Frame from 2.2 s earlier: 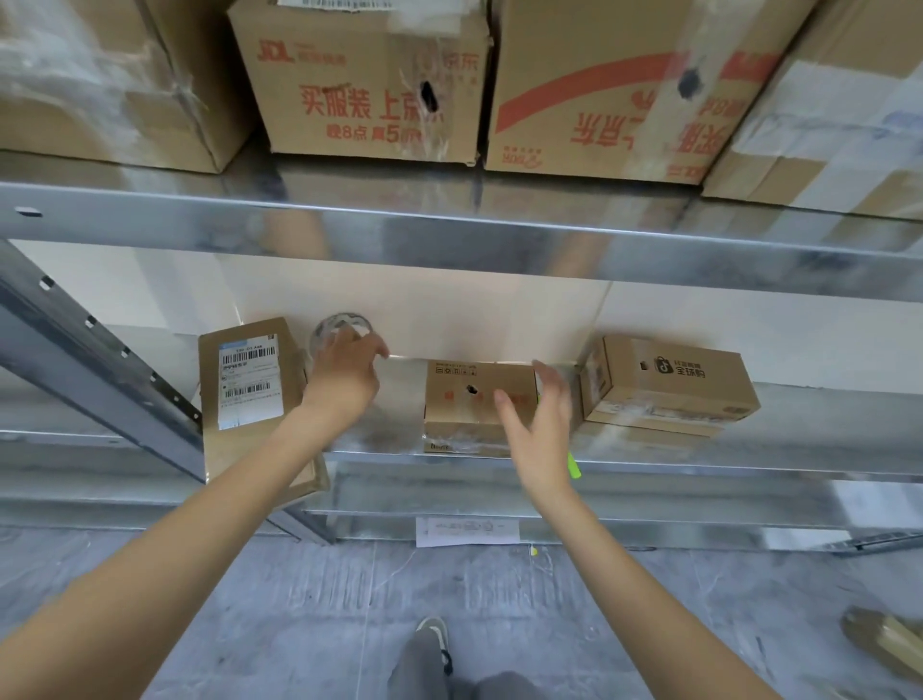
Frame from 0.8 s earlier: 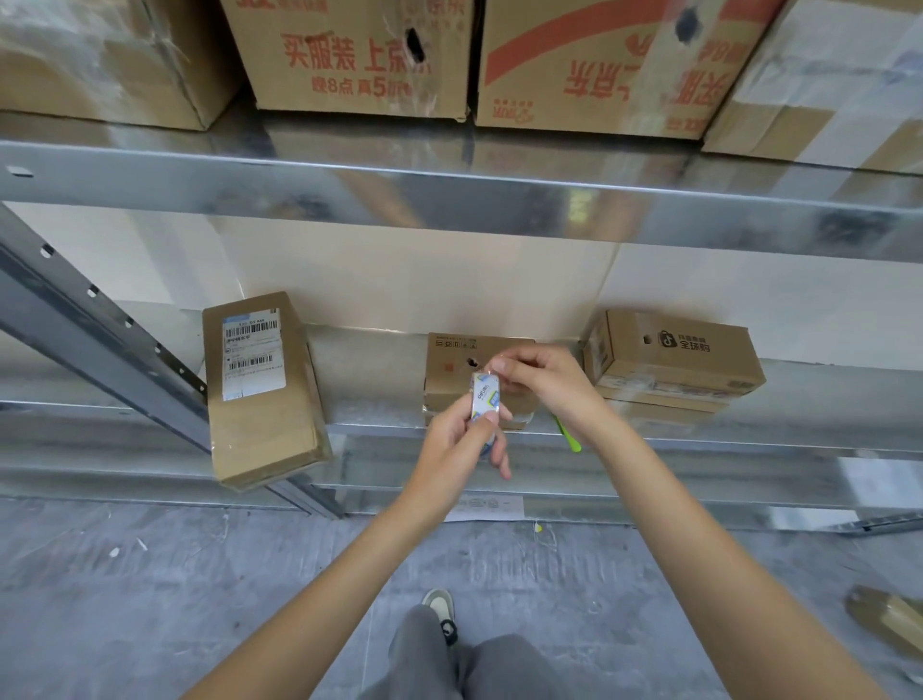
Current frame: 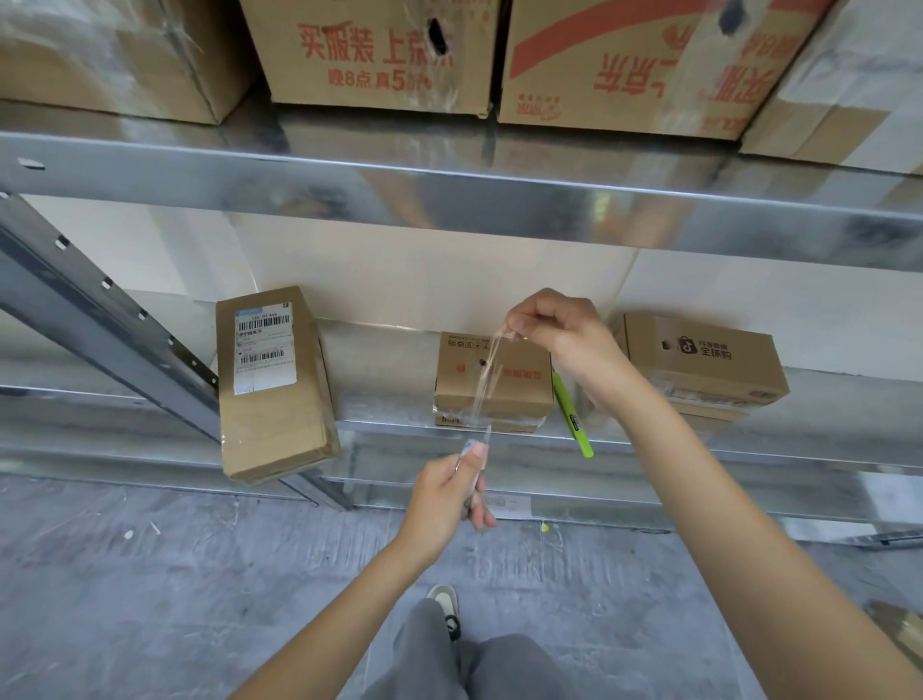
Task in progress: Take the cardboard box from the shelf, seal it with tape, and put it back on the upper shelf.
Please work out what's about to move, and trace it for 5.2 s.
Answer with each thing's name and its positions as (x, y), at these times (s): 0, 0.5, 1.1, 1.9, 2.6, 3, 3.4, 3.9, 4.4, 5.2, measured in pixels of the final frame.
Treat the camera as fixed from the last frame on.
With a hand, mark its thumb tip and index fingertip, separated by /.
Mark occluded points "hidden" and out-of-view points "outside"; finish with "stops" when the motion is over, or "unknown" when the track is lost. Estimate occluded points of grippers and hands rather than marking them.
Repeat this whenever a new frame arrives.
small cardboard box with red print: (493, 378) (493, 378) (493, 378) (489, 377) (490, 382) (482, 375) (491, 374) (476, 368) (476, 381) (488, 381)
roll of clear tape: (472, 473) (480, 446) (481, 444) (459, 446) (426, 438) (421, 438) (420, 436) (429, 376) (470, 351) (430, 364)
left hand: (481, 446)/(479, 492) (485, 437)/(493, 459) (486, 431)/(491, 456) (476, 423)/(463, 374) (458, 423)/(460, 370) (455, 420)/(461, 370) (455, 419)/(461, 368) (457, 416)/(435, 335) (436, 359)/(448, 342) (386, 370)/(402, 350)
right hand: (513, 322)/(508, 326) (505, 307)/(494, 314) (494, 318)/(486, 330) (501, 358)/(502, 361) (542, 369)/(534, 377) (475, 412)/(497, 350) (502, 439)/(468, 384) (472, 382)/(500, 343) (494, 386)/(501, 387) (482, 388)/(532, 349)

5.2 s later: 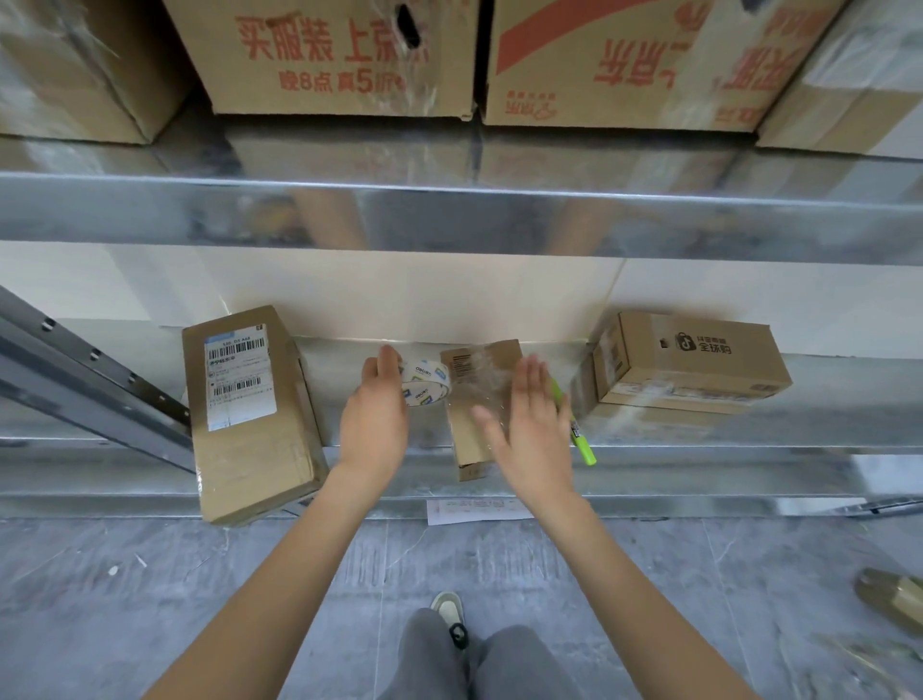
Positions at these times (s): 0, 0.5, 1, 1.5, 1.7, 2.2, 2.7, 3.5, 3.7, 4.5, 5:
small cardboard box with red print: (486, 401) (499, 397) (494, 395) (465, 386) (468, 422) (481, 415) (483, 409) (494, 401) (485, 406) (477, 399) (484, 391)
roll of clear tape: (421, 382) (431, 371) (408, 397) (410, 349) (479, 372) (451, 362) (414, 381) (454, 363) (497, 362) (411, 353) (414, 367)
left hand: (374, 393)/(389, 370) (399, 378)/(397, 346) (400, 407)/(400, 394) (426, 352)/(455, 357) (461, 367)/(452, 351) (417, 357)/(427, 350) (381, 384)/(388, 375) (459, 367)/(472, 375) (469, 360)/(464, 345) (373, 356)/(382, 335) (377, 370)/(386, 354)
right hand: (478, 404)/(527, 358) (454, 416)/(464, 366) (451, 421)/(455, 368) (452, 393)/(481, 334) (466, 411)/(494, 368) (478, 400)/(518, 353) (477, 395)/(524, 353) (477, 390)/(530, 344) (469, 394)/(513, 356) (478, 391)/(527, 348) (412, 403)/(467, 344)

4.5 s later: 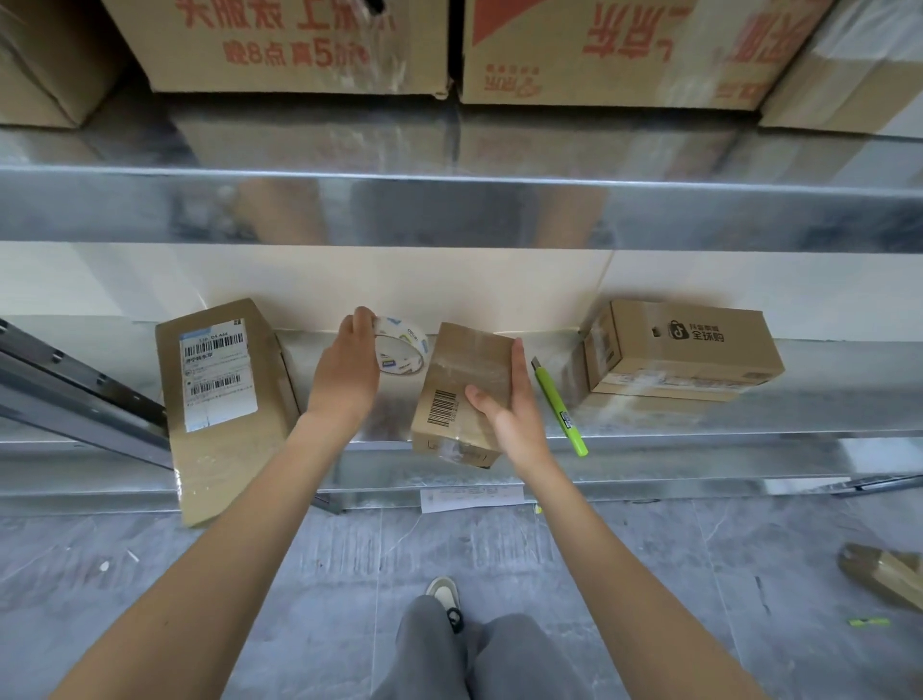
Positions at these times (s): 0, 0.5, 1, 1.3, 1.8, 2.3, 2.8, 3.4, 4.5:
roll of clear tape: (397, 346) (400, 360) (410, 362) (451, 342) (445, 340) (446, 340) (452, 349) (441, 340) (428, 350)
green utility knife: (558, 407) (558, 407) (558, 407) (558, 407) (558, 407) (558, 407) (558, 407) (558, 407) (550, 390)
left hand: (357, 350)/(366, 328) (361, 364)/(371, 348) (418, 370)/(435, 380) (428, 347)/(443, 347) (406, 337)/(420, 321) (431, 359)/(419, 292) (496, 362)/(471, 362) (487, 350)/(462, 352) (460, 344)/(436, 359)
right hand: (466, 385)/(516, 339) (398, 398)/(454, 336) (430, 398)/(491, 332) (465, 387)/(513, 341) (461, 380)/(503, 334) (459, 384)/(513, 334) (459, 382)/(514, 335) (458, 382)/(514, 335) (560, 417)/(572, 405)

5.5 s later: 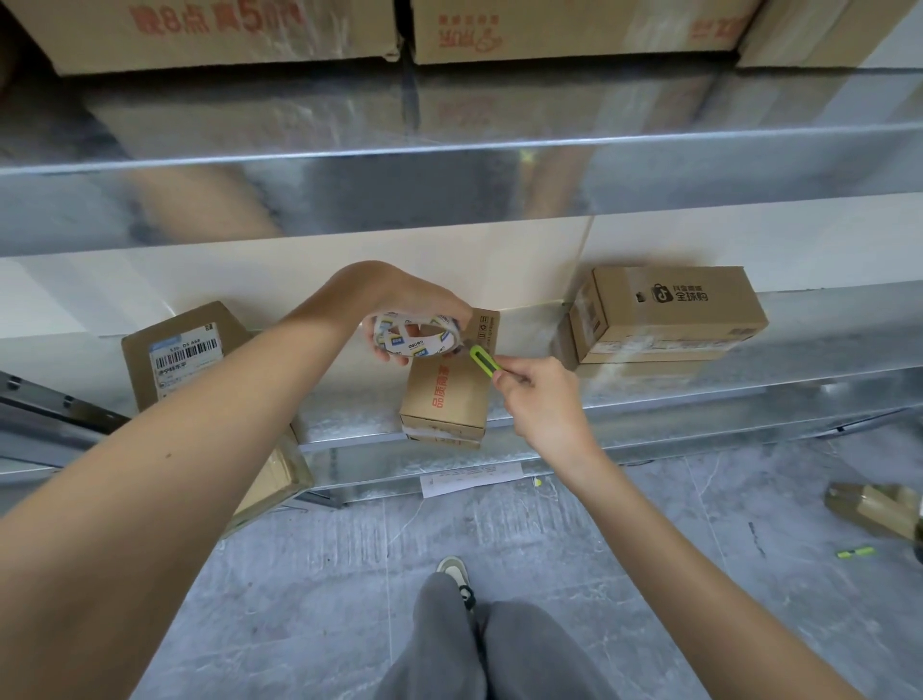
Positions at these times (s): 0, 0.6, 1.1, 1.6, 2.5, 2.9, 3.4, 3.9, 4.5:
small cardboard box with red print: (451, 375) (451, 375) (450, 374) (451, 372) (449, 396) stops
roll of clear tape: (417, 335) (409, 338) (401, 348) (392, 359) (404, 372) (428, 384) (460, 376) (447, 375) (460, 366)
green utility knife: (487, 362) (545, 376) (550, 395) stops
right hand: (502, 367)/(487, 352) (569, 408)/(557, 353) (447, 376)/(496, 328) (461, 352)/(467, 324) (434, 325)/(429, 328) (443, 333)/(437, 339) (450, 326)/(439, 324) (443, 327)/(435, 326) (461, 337)/(458, 325)

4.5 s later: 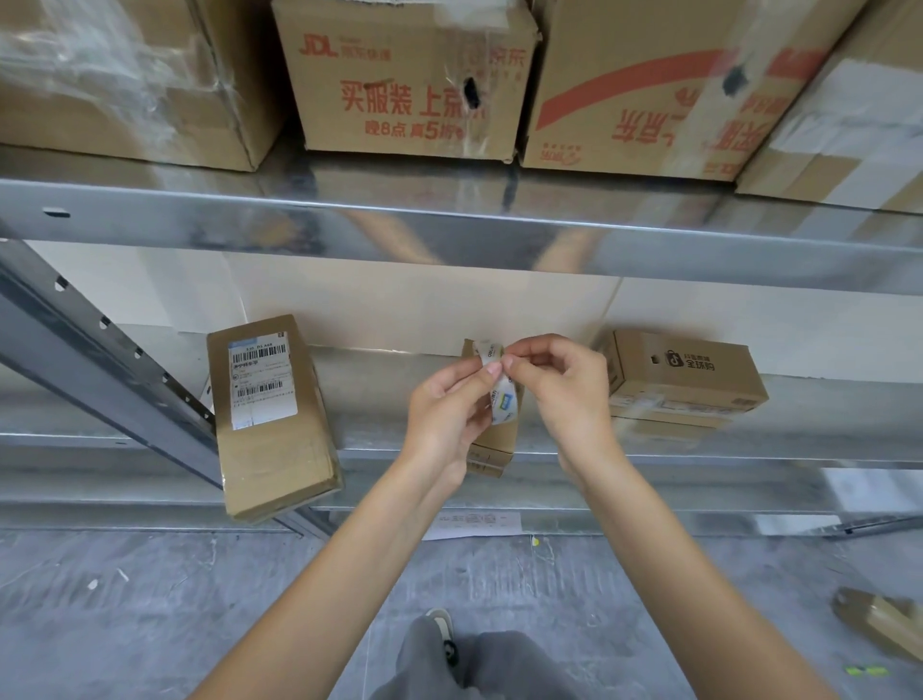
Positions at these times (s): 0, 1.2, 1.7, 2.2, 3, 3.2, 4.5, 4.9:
small cardboard box with red print: (490, 407) (500, 390) (503, 392) (509, 397) (498, 400) (495, 400) (497, 411) (490, 408)
roll of clear tape: (499, 390) (371, 371) stops
left hand: (500, 370)/(503, 364) (464, 372)/(454, 347) (460, 374)/(452, 351) (453, 356)/(450, 346) (453, 376)/(450, 367) (454, 373)/(449, 363) (449, 373)/(447, 368) (443, 376)/(446, 376)
right hand: (506, 363)/(506, 353) (492, 438)/(500, 357) (467, 485)/(482, 389) (522, 389)/(563, 356) (466, 462)/(473, 411) (479, 475)/(482, 422) (521, 444)/(549, 379) (522, 372)/(538, 375)

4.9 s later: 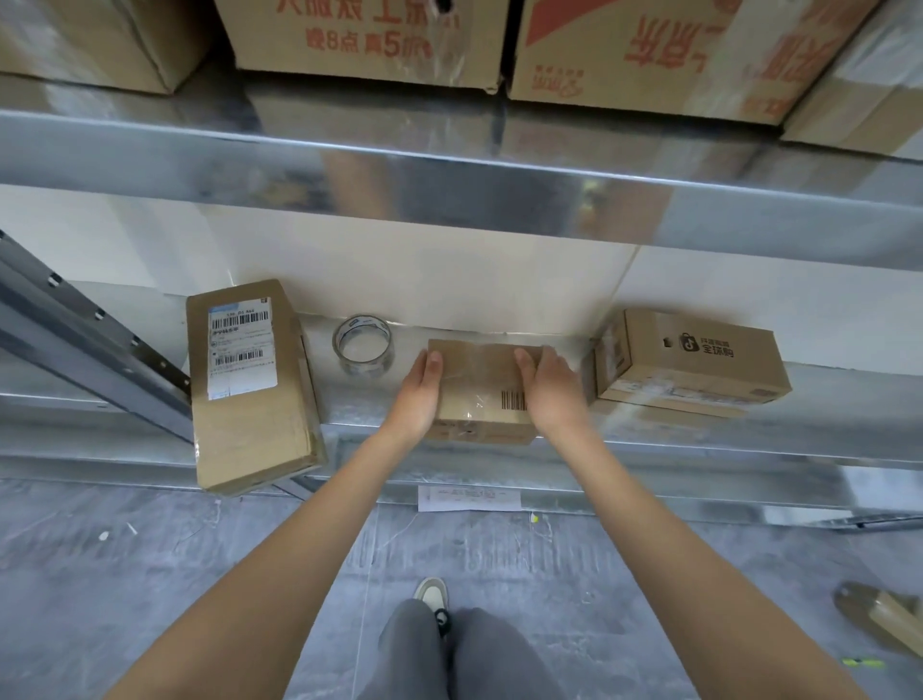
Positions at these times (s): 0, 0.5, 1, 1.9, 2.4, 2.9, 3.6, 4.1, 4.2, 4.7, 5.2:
small cardboard box with red print: (485, 387) (485, 383) (507, 386) outside hidden outside outside outside outside hidden hidden
long cardboard box with white shipping label: (252, 384) (252, 384) (252, 384) (252, 384) (252, 384) (252, 384) (252, 384) (252, 384) (252, 384) (259, 383) (436, 409)
left hand: (435, 351)/(440, 351) (432, 351)/(429, 344) (426, 369)/(452, 367) unknown
right hand: (521, 350)/(540, 354) (449, 459)/(468, 402) (544, 391)/(566, 379) outside unknown

